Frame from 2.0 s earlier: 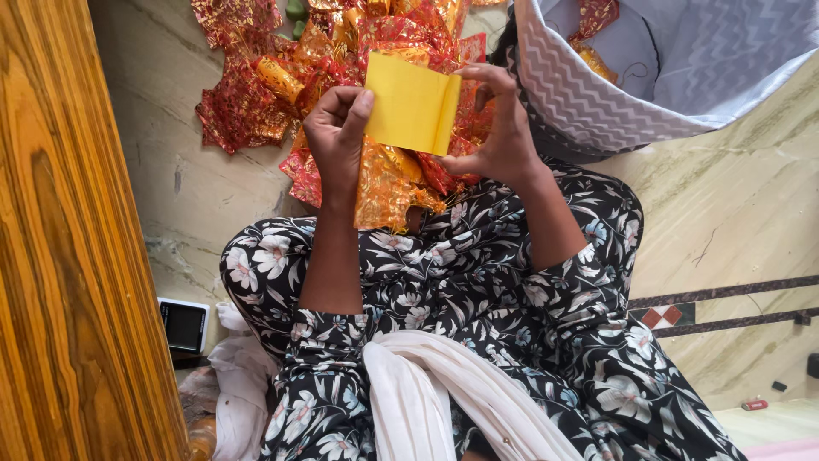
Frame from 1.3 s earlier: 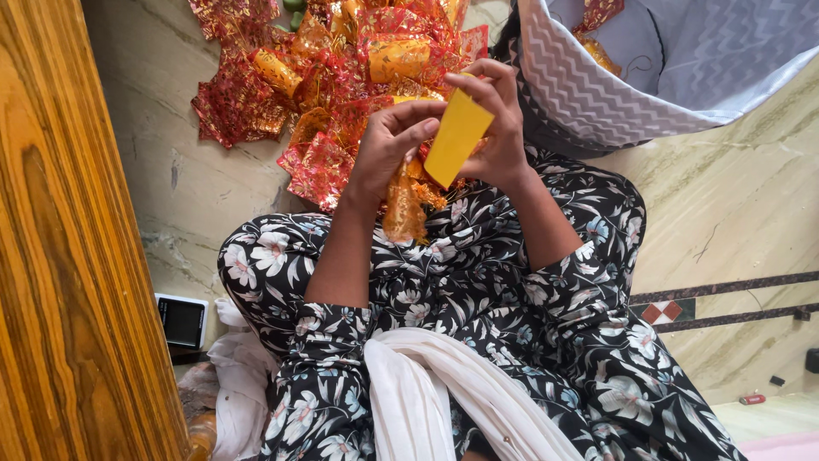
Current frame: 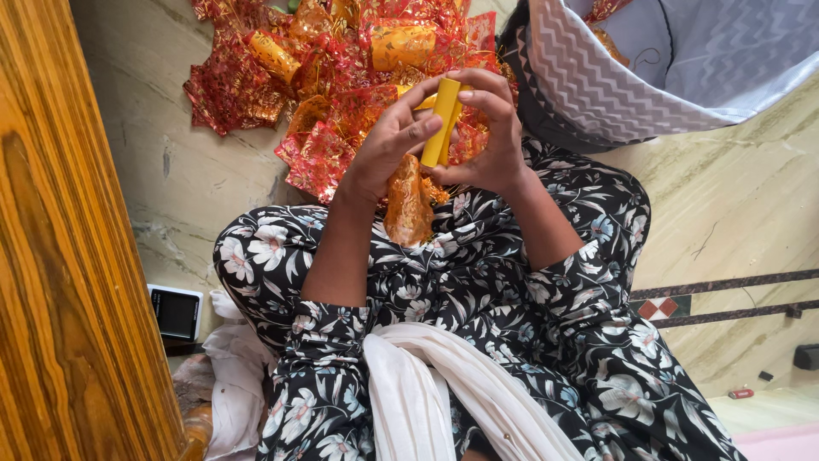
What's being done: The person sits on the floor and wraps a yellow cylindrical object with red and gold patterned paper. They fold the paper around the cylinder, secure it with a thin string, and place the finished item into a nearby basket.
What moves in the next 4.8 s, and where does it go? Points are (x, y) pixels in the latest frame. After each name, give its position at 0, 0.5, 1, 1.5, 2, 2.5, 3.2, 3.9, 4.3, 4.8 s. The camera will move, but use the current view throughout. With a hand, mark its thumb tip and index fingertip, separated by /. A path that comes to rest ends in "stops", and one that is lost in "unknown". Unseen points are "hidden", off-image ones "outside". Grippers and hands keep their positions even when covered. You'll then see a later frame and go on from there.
yellow paper sheet: (442, 123) (452, 124) (436, 109) (437, 102) (450, 107) (437, 98) (450, 102) (445, 96) (445, 99) (459, 83)
gold patterned drawstring pouch: (408, 202) (428, 209) (428, 184) (411, 177) (417, 187) (426, 189) (418, 192) (429, 172) (417, 170) (429, 171)
left hand: (431, 122)/(445, 85) (438, 120)/(469, 116) (422, 99)/(430, 96) (417, 93)/(422, 92) (448, 119)/(445, 95) (444, 112)/(431, 92) (441, 109)/(445, 103) (431, 100)/(426, 91) (422, 98)/(421, 91) (449, 112)/(442, 81)
right hand: (422, 162)/(464, 97) (432, 170)/(483, 92) (429, 150)/(481, 95) (433, 143)/(489, 98) (433, 138)/(477, 95) (425, 136)/(451, 60) (435, 140)/(466, 50) (426, 136)/(472, 52) (432, 138)/(476, 58) (443, 131)/(488, 43)

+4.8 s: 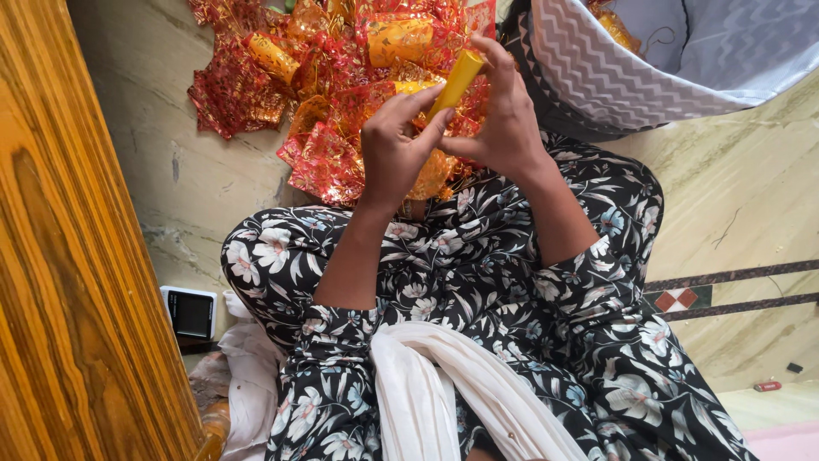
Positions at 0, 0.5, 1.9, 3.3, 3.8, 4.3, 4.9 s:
yellow paper sheet: (456, 85) (485, 76) (438, 103) (471, 81) (449, 83) (453, 89) (430, 89)
gold patterned drawstring pouch: (429, 173) (411, 174) (399, 49) (413, 72) (394, 56) (407, 74) (396, 53)
left hand: (447, 113)/(439, 83) (405, 87)/(411, 75) (425, 90)/(424, 71) (408, 88)/(406, 77) (399, 84)/(402, 77) (423, 96)/(428, 93) (417, 93)/(417, 86)
right hand: (442, 132)/(483, 43) (486, 82)/(481, 61) (439, 111)/(446, 89) (471, 86)/(473, 60) (449, 95)/(454, 69) (444, 97)/(453, 71) (435, 111)/(436, 66)

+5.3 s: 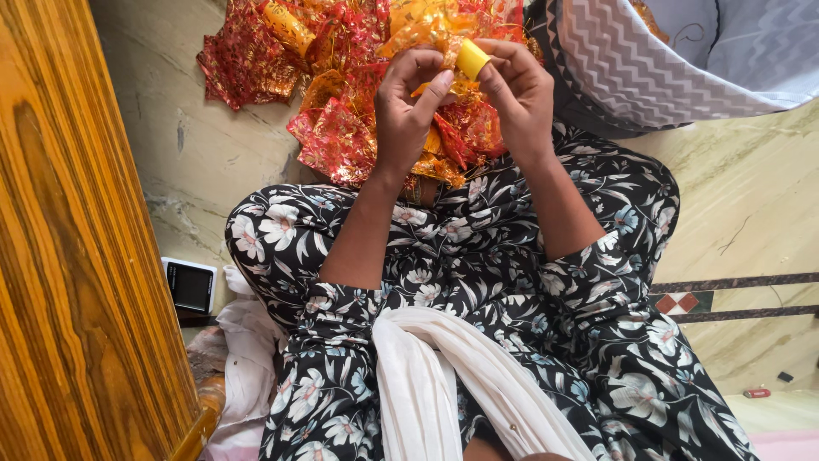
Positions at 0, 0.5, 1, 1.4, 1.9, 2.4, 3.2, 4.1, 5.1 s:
yellow paper sheet: (466, 56) (436, 45) (441, 58) (446, 64) (448, 64) (452, 68) stops
gold patterned drawstring pouch: (425, 32) (428, 25) (436, 38) (439, 39) (441, 39) (446, 42) stops
left hand: (448, 74)/(447, 64) (428, 65)/(421, 50) (431, 73)/(425, 56) (440, 76)/(432, 59) (440, 76)/(431, 61) (446, 81)/(438, 63) stops
right hand: (474, 77)/(482, 38) outside/(639, 414) outside (760, 443)/outside unknown

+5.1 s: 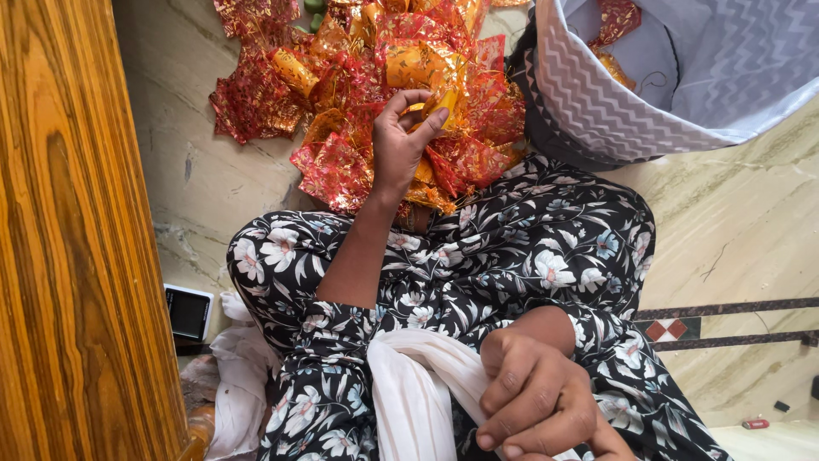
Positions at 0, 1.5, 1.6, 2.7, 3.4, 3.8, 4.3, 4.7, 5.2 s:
yellow paper sheet: (447, 102) (460, 121) (448, 121) (440, 112) (460, 106) (467, 107) (459, 108) stops
gold patterned drawstring pouch: (439, 79) (462, 119) (448, 121) (442, 102) (462, 101) (467, 103) (459, 104) stops
left hand: (442, 112)/(434, 98) (446, 110)/(439, 114) (447, 111)/(438, 115) (434, 109)/(438, 87) outside outside outside outside outside
right hand: (520, 445)/(524, 439) (476, 142)/(495, 103) (457, 126)/(458, 114) (446, 135)/(454, 113) (476, 91)/(480, 84) (479, 92)/(484, 86) (469, 94)/(473, 85) (466, 97)/(469, 87) (462, 98)/(464, 90)

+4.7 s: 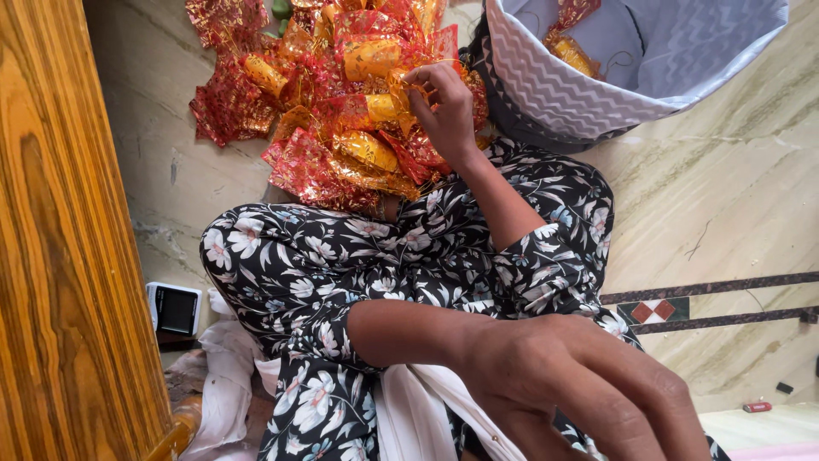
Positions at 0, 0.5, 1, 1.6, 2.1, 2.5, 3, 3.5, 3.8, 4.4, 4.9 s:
yellow paper sheet: (402, 102) (402, 101) (400, 102) (393, 100) (399, 132) (382, 104) (396, 78) (390, 84) (400, 95) (354, 112) (351, 112)
gold patterned drawstring pouch: (402, 99) (402, 98) (400, 98) (396, 95) (399, 129) (383, 101) (397, 77) (390, 82) (401, 92) (354, 111) (348, 107)
left hand: outside outside outside (419, 165)/(430, 172) (396, 109)/(397, 93) (368, 85)/(368, 77) (338, 81)/(336, 63) (307, 78)/(295, 62) (317, 86)/(303, 72) (318, 82)/(306, 67) (370, 171)/(414, 137)
right hand: (411, 88)/(412, 78) (408, 89)/(408, 81) (404, 92)/(404, 85) (413, 79)/(415, 69) (405, 103)/(399, 81) (404, 109)/(407, 80) (464, 60)/(458, 61) (494, 54)/(485, 51) (503, 52)/(494, 51) (419, 94)/(416, 92) (389, 139)/(398, 111)

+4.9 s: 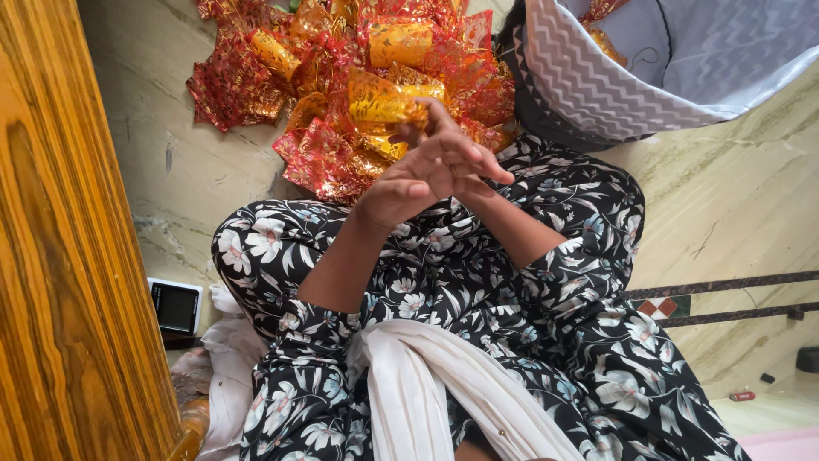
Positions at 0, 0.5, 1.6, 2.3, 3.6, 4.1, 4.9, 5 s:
yellow paper sheet: (384, 106) (436, 95) (421, 85) (641, 16) (591, 25) stops
gold patterned drawstring pouch: (381, 100) (436, 94) (423, 81) (635, 15) (591, 25) stops
gold patterned drawstring pouch: (425, 93) (425, 93) (425, 93) (425, 93) (455, 113) (447, 90) (447, 105) (446, 105)
left hand: (417, 180)/(465, 145) (275, 67)/(308, 53) (463, 162)/(486, 138) (356, 92)/(378, 67) (443, 114)/(441, 92) (429, 92)/(404, 54) (419, 92)/(410, 83) (422, 92)/(404, 70)
right hand: (413, 132)/(423, 102) (508, 59)/(509, 94) (424, 117)/(425, 93) (609, 29)/(623, 12) (480, 71)/(481, 55) (466, 77)/(470, 78) (470, 83)/(470, 85) (472, 80)/(472, 82)

